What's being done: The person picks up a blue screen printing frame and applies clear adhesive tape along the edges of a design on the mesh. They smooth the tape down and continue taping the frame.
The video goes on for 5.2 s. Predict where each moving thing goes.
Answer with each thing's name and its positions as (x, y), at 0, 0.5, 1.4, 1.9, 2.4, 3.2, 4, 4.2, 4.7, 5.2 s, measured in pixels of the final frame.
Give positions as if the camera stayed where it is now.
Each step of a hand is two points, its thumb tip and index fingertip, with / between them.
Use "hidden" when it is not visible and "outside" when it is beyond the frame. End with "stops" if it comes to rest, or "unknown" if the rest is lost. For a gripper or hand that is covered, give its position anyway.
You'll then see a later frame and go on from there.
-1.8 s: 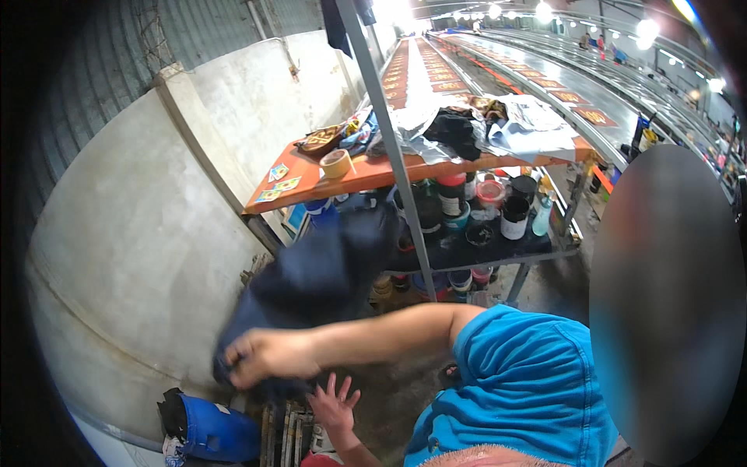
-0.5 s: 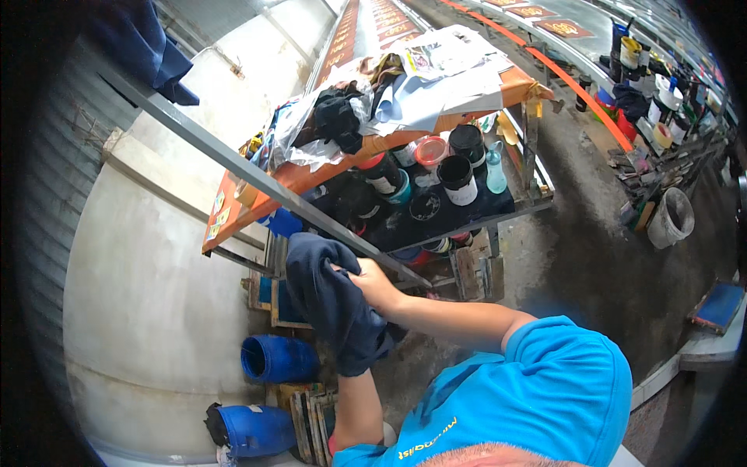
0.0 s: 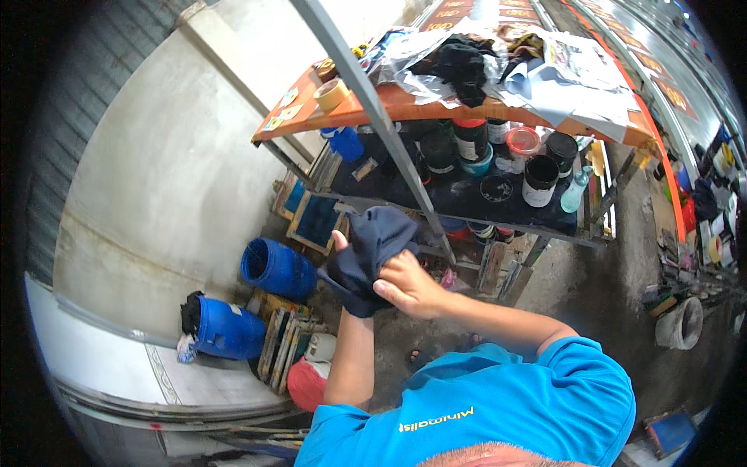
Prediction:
dark navy cloth: (369, 257) (384, 284) (430, 256) (413, 295) (395, 294) (411, 253) (399, 248) (402, 243) (424, 261) (663, 239)
left hand: (341, 231)/(387, 219) (341, 262)/(378, 249) (364, 244)/(376, 227) (363, 270)/(373, 252) (396, 261)/(386, 235) (386, 278)/(385, 262) (420, 259)/(401, 244) (379, 246)/(381, 235) (339, 285)/(336, 277) (355, 289)/(358, 294)
right hand: (379, 296)/(374, 276) (374, 267)/(369, 215) (380, 312)/(383, 274) (355, 359)/(364, 331) (396, 273)/(382, 265) (414, 246)/(408, 227) (409, 225)/(398, 217) (423, 267)/(414, 245) (528, 164)/(512, 162) unknown

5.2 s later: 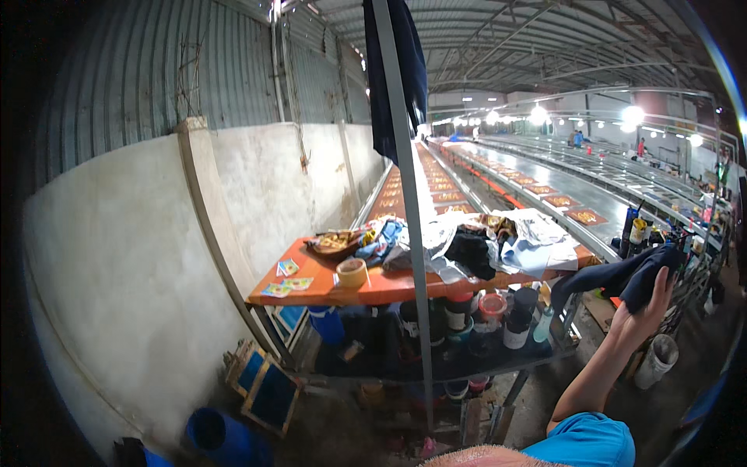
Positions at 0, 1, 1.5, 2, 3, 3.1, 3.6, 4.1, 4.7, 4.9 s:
dark navy cloth: (624, 278) (387, 16) hidden hidden hidden hidden hidden hidden hidden hidden
left hand: (355, 459)/(357, 463) (364, 448)/(368, 452) outside outside outside outside outside outside outside outside
right hand: (646, 274)/(665, 259) (395, 33)/(383, 16) unknown

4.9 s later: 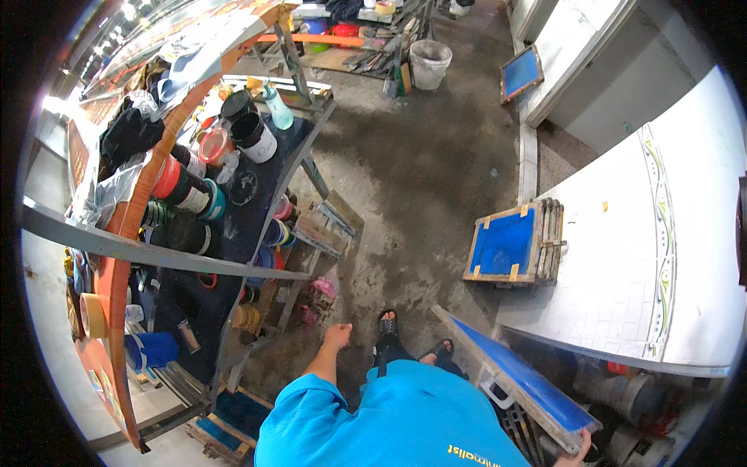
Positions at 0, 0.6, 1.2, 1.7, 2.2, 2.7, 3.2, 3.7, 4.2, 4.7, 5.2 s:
blue screen printing frame: (525, 381) (485, 311) (474, 210) (472, 107) (493, 36) (491, 46) (491, 47) (483, 47) (480, 49) (480, 48) (486, 29)
left hand: (352, 324)/(350, 331) (428, 260)/(431, 279) (446, 166)/(438, 180) (481, 65)/(471, 78) (500, 28)/(496, 27) (469, 49)/(468, 54) (474, 70)/(476, 77) (482, 77)/(484, 84) (480, 78)/(480, 87) (445, 55)/(433, 57) (501, 37)/(498, 39)
right hand: (583, 434)/(581, 428) (556, 365)/(547, 361) (552, 298)/(541, 297) (526, 216)/(507, 211) (515, 140)/(499, 144) (555, 123)/(548, 131) (574, 93)/(571, 101) (557, 79)/(555, 87) (541, 82)/(541, 90) (535, 88)/(537, 97) (492, 53)/(478, 55)

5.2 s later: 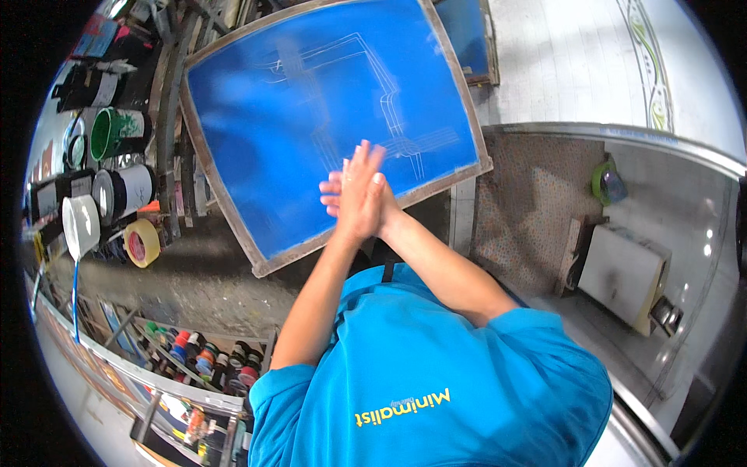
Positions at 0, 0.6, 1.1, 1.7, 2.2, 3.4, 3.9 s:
blue screen printing frame: (330, 123) (330, 123) (349, 129) (344, 135) hidden (350, 134) (349, 135)
short piece of clear tape: (414, 166) (414, 166) (414, 166) (414, 166) (399, 167) (407, 173) (439, 180)
left hand: (380, 178)/(374, 148) (286, 192)/(242, 168) (291, 217)/(227, 194) (291, 218)/(228, 195) unknown
right hand: (367, 159)/(338, 168) (365, 201)/(356, 198) (407, 179)/(406, 164) (403, 163)/(397, 159) (407, 165)/(404, 164) (406, 173)/(408, 185) (453, 185)/(460, 195)

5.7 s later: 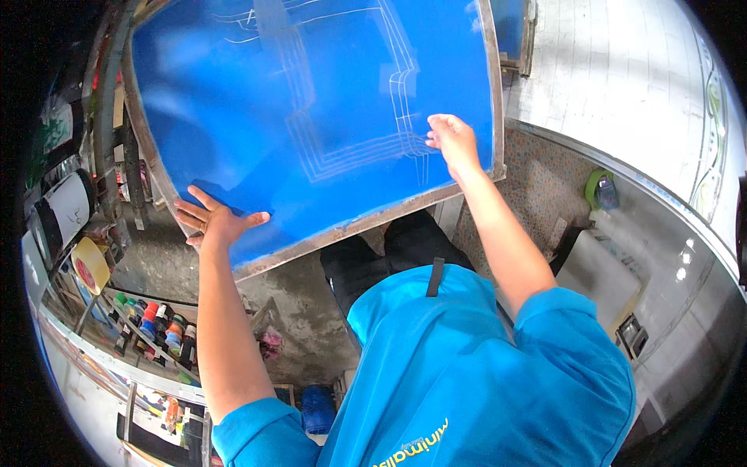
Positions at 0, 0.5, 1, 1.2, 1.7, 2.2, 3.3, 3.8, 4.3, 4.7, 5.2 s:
right hand: (432, 117)/(429, 114) (420, 119)/(413, 117) (426, 123)/(417, 120) (425, 125)/(418, 121) (421, 124)/(418, 121) (426, 120)/(417, 118) (408, 123)/(411, 132) (418, 127)/(419, 129) (406, 121)/(408, 128) (412, 112)/(416, 132) (404, 113)/(407, 127)

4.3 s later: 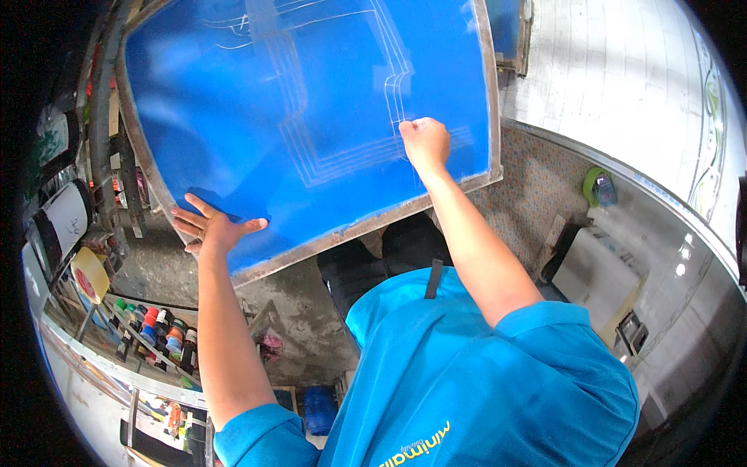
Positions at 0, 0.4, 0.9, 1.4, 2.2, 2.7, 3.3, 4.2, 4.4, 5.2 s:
blue screen printing frame: (310, 112) (312, 113) (311, 111) (307, 94) (304, 94) (303, 89) (297, 86) (306, 88) (317, 82) (363, 163)
long strip of clear tape: (390, 43) (390, 43) (389, 43) (389, 50) outside (350, 5) (379, 23) (260, 62) (291, 169) (408, 230)
left hand: (265, 224)/(184, 196) (266, 225)/(184, 197) (266, 225)/(185, 198) (270, 229)/(190, 202) (271, 230)/(192, 202) (273, 230)/(192, 202) (276, 224)/(197, 197) (271, 229)/(192, 202) (269, 225)/(190, 197) (393, 215)/(386, 208)
right hand: (403, 124)/(405, 130) (410, 114)/(414, 134) (401, 116)/(405, 129) (406, 78)/(412, 87) outside (393, 44)/(412, 62) (372, 12)/(376, 18) (311, 120)/(313, 118) (340, 178)/(359, 168) (431, 236)/(424, 218)

